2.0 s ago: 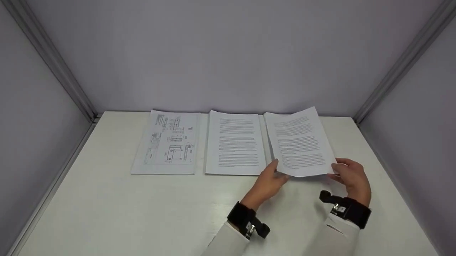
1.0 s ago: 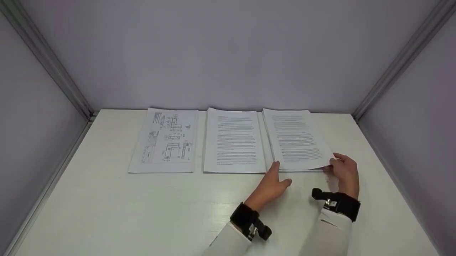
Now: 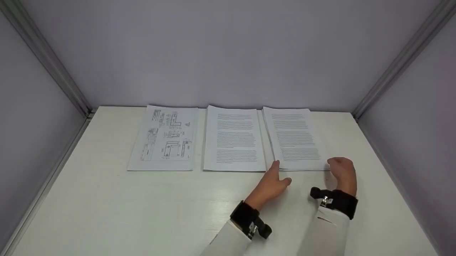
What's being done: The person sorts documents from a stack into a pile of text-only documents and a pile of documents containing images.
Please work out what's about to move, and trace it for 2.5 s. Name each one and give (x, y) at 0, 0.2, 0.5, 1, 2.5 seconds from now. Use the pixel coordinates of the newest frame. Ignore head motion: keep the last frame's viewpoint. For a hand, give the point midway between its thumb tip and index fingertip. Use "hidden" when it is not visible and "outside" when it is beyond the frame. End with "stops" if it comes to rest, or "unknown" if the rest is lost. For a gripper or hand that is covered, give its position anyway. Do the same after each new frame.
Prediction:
left hand: (283, 168) (283, 168) (283, 169) (282, 169) (265, 145)
right hand: (331, 160) (332, 161) (334, 162) (335, 163) (344, 140)

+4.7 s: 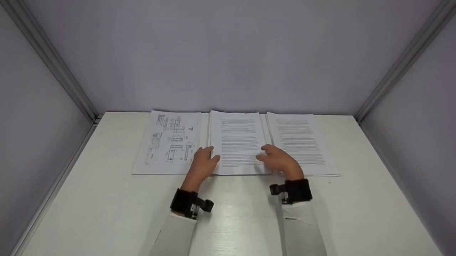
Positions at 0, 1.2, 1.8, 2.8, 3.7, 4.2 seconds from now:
right hand: (260, 150) (261, 151) (262, 153) (268, 155) (267, 154) (267, 150)

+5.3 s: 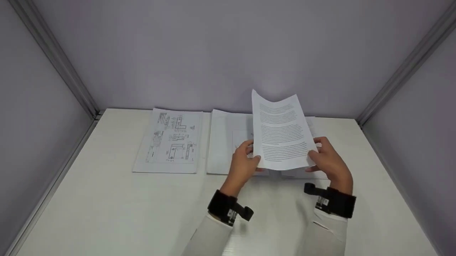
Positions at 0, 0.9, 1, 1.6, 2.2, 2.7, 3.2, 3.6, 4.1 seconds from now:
text-only paper sheet: (281, 133) (304, 141) (304, 142) (301, 145) stops
left hand: (259, 147) (285, 162) (285, 163) (288, 167) (289, 168) (290, 169) (289, 169) (287, 164) (251, 138)
right hand: (310, 145) (336, 156) (335, 156) (338, 163) (338, 168) (337, 169) (337, 169) (342, 161) (320, 137)

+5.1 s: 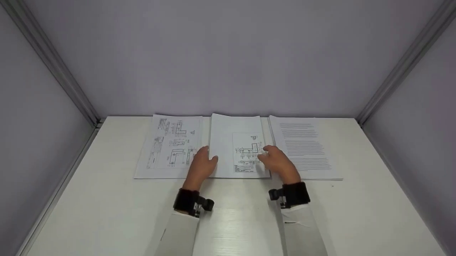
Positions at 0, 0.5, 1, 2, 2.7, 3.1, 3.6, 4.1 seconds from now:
left hand: (213, 150) (216, 151) (217, 151) (225, 156) (216, 152) (216, 153) (216, 152) (215, 149)
right hand: (263, 150) (261, 151) (261, 153) (264, 152) (263, 162) (264, 161) (267, 153) (269, 148)

